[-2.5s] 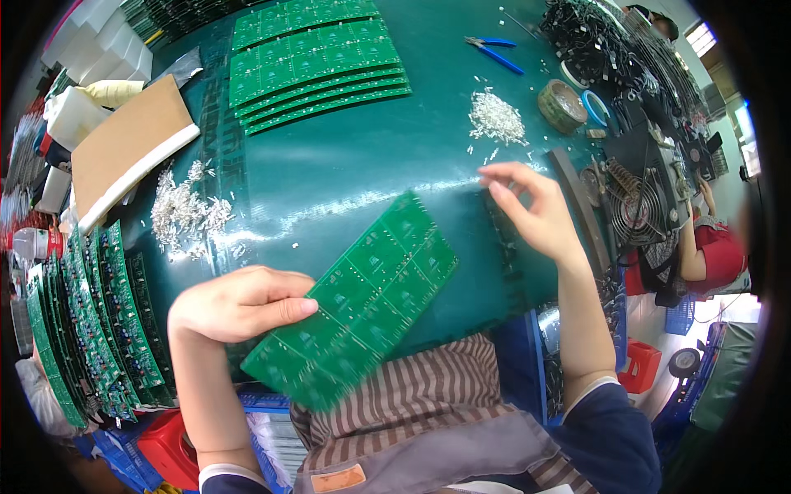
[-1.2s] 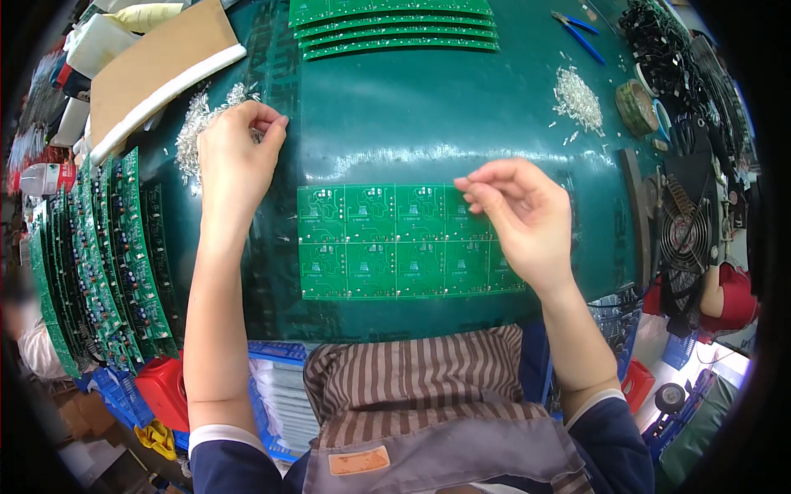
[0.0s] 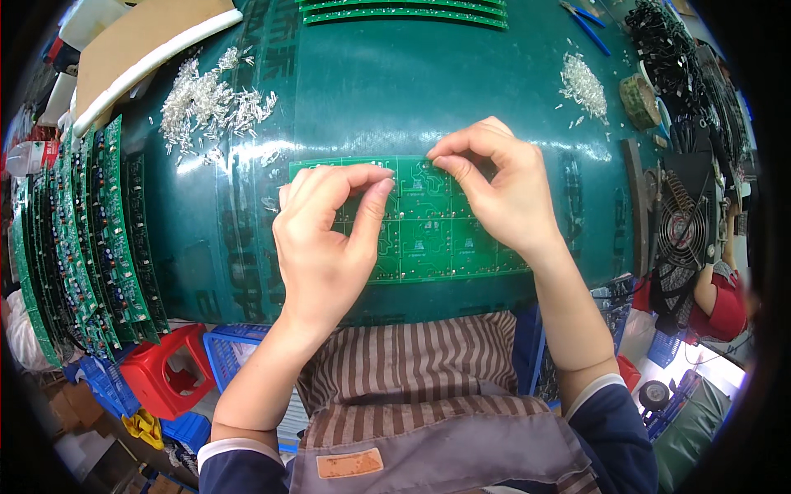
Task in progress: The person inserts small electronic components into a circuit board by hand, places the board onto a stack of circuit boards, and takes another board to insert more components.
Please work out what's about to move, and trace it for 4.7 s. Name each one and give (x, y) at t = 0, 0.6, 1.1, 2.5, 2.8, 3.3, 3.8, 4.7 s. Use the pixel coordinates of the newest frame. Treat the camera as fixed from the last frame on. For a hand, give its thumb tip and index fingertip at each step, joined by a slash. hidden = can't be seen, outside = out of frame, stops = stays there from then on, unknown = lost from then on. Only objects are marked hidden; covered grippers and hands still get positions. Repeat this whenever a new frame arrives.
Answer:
left hand: (382, 186)/(380, 179) (378, 183)/(376, 173) (383, 188)/(385, 177) (365, 163)/(364, 153) (362, 160)/(359, 150) (364, 166)/(362, 157) (362, 170)/(364, 158) (256, 121)/(247, 107)
right hand: (442, 158)/(436, 153) (444, 158)/(439, 153) (446, 164)/(442, 157) (556, 102)/(565, 108) (538, 108)/(540, 104) (482, 155)/(483, 151) (483, 159)/(486, 153) (494, 163)/(491, 155)

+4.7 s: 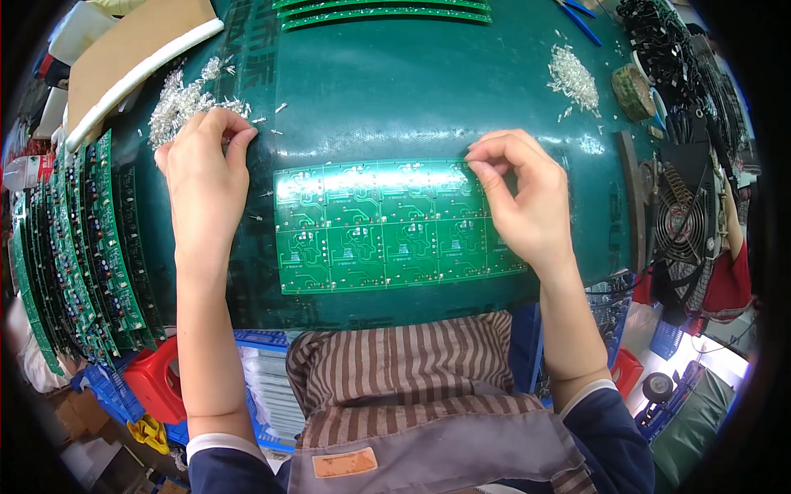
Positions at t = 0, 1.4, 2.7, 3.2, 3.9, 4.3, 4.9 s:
left hand: (240, 130)/(231, 117) (284, 120)/(279, 112) (279, 165)/(302, 136) (294, 177)/(296, 162) (288, 173)/(286, 165) (289, 175)/(286, 169) (298, 176)/(291, 174)
right hand: (479, 161)/(476, 154) (475, 162)/(470, 154) (498, 156)/(494, 145) (557, 117)/(562, 117) (545, 128)/(542, 126) (528, 150)/(525, 145) (518, 158)/(515, 152)

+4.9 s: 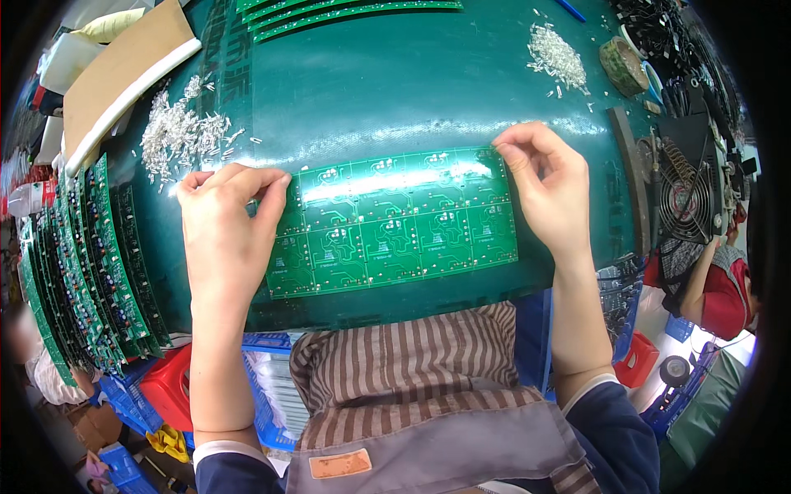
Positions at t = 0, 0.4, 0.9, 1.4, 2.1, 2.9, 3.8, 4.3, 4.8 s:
left hand: (280, 183)/(275, 181) (276, 182)/(272, 180) (277, 184)/(280, 177) (271, 184)/(267, 181) (269, 183)/(272, 167) (252, 139)/(248, 130) (225, 182)/(218, 174) (241, 156)/(239, 147) (266, 186)/(264, 175)
right hand: (504, 144)/(501, 139) (497, 147)/(494, 141) (500, 147)/(497, 141) (499, 148)/(498, 142) (504, 148)/(503, 144) (497, 149)/(498, 147) (494, 156)/(495, 148) (549, 90)/(555, 94) (438, 215)/(441, 210)

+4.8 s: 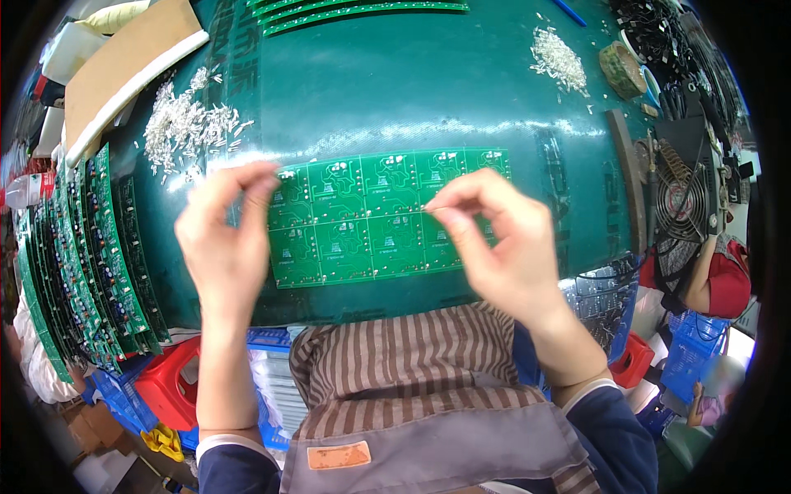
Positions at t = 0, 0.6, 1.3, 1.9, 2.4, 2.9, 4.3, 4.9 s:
left hand: (270, 180)/(267, 170) (335, 236)/(336, 225) unknown
right hand: (441, 210)/(444, 205) (419, 209)/(423, 205) (425, 211)/(424, 205) (432, 227)/(420, 211) (427, 232)/(420, 217) (565, 92)/(572, 92) (527, 133)/(526, 127) (461, 202)/(461, 191)

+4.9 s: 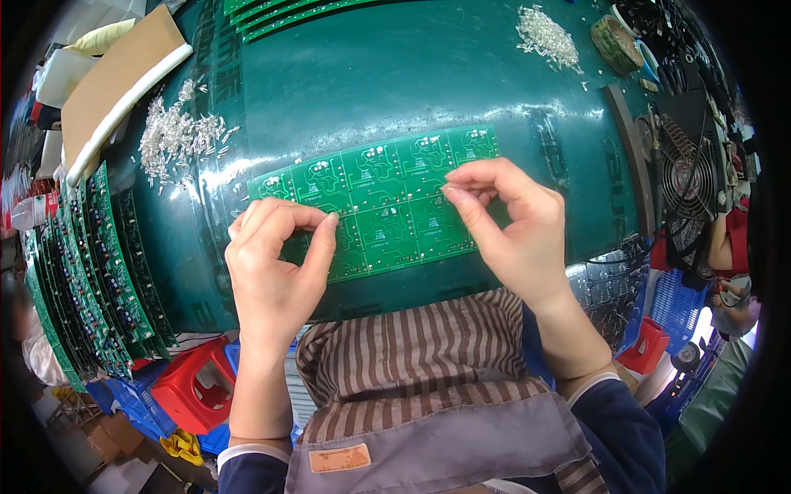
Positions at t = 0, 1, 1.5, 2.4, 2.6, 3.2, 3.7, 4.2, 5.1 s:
left hand: (324, 219)/(314, 225) (333, 224)/(326, 228) (328, 224)/(326, 225) (333, 237)/(331, 224) (236, 175)/(227, 167) (224, 158)/(217, 159) (218, 189)/(213, 185) (219, 204)/(218, 191) (236, 201)/(233, 190)
right hand: (454, 192)/(454, 180) (462, 197)/(464, 191) (463, 196)/(462, 190) (462, 198)/(456, 193) (466, 200)/(462, 193) (464, 195)/(459, 187) (468, 204)/(458, 195) (467, 209)/(459, 198) (549, 69)/(555, 65)

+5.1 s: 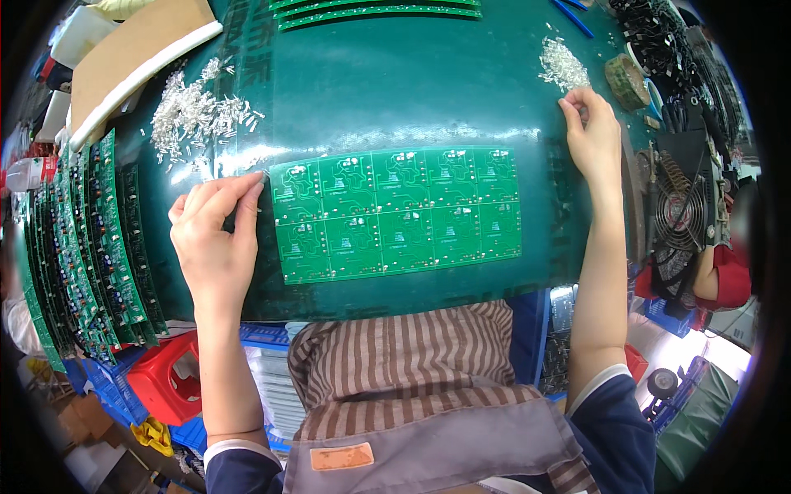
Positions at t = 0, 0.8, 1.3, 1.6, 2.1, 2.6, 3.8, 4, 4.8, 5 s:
left hand: (251, 188)/(250, 176) (298, 229)/(295, 225) (297, 231)/(290, 229) (292, 229)/(288, 229) (292, 229)/(287, 229) (298, 231)/(295, 226) (293, 232)/(297, 224) (294, 231)/(296, 228) (300, 228)/(300, 227) (302, 227)/(302, 224)
right hand: (563, 100)/(569, 97) (519, 174)/(521, 169) (522, 173)/(523, 166) (526, 180)/(526, 172) (520, 190)/(520, 182) (517, 196)/(519, 193) (515, 209)/(518, 204) (515, 211)/(515, 202) (500, 197)/(504, 182) (446, 211)/(452, 179)

